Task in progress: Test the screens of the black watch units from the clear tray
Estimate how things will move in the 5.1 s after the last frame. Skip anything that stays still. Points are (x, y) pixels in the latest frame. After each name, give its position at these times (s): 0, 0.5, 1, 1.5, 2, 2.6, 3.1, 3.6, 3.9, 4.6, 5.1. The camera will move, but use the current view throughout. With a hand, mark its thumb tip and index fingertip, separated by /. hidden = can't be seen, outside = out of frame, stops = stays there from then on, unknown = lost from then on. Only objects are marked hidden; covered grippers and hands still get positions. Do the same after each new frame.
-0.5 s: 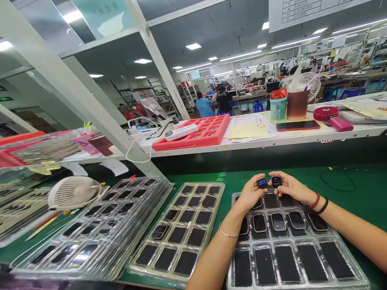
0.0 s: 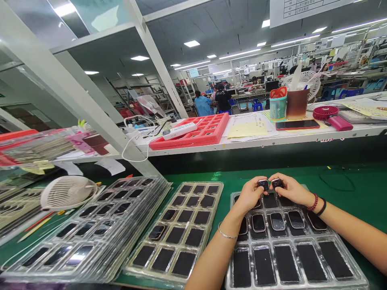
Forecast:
left hand: (264, 189)/(268, 179) (264, 192)/(267, 179) (265, 192)/(269, 181) (264, 193)/(269, 182) (266, 189)/(268, 183) (263, 191)/(267, 177) (264, 192)/(267, 180) (265, 193)/(268, 180) (263, 191)/(268, 180) (263, 195)/(264, 179) (261, 200)/(266, 177)

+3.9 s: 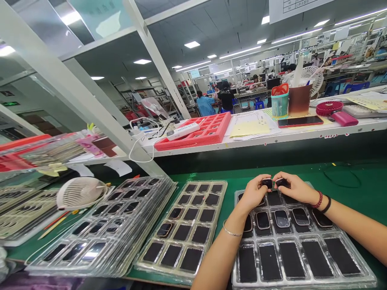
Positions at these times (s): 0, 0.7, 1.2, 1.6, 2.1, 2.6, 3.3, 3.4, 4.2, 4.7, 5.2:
black-screen smartwatch unit: (282, 183) (282, 182) (281, 183) (278, 186) (294, 196) (330, 244) (280, 184) stops
left hand: (267, 188)/(272, 177) (266, 192)/(267, 176) (265, 196)/(269, 174) unknown
right hand: (280, 187)/(273, 183) (281, 188)/(273, 181) (278, 189)/(273, 180) (278, 180)/(270, 178) (306, 187)/(281, 180) (351, 254)/(300, 224) (279, 189)/(270, 179) (280, 190)/(270, 179) (278, 189)/(271, 183) stops

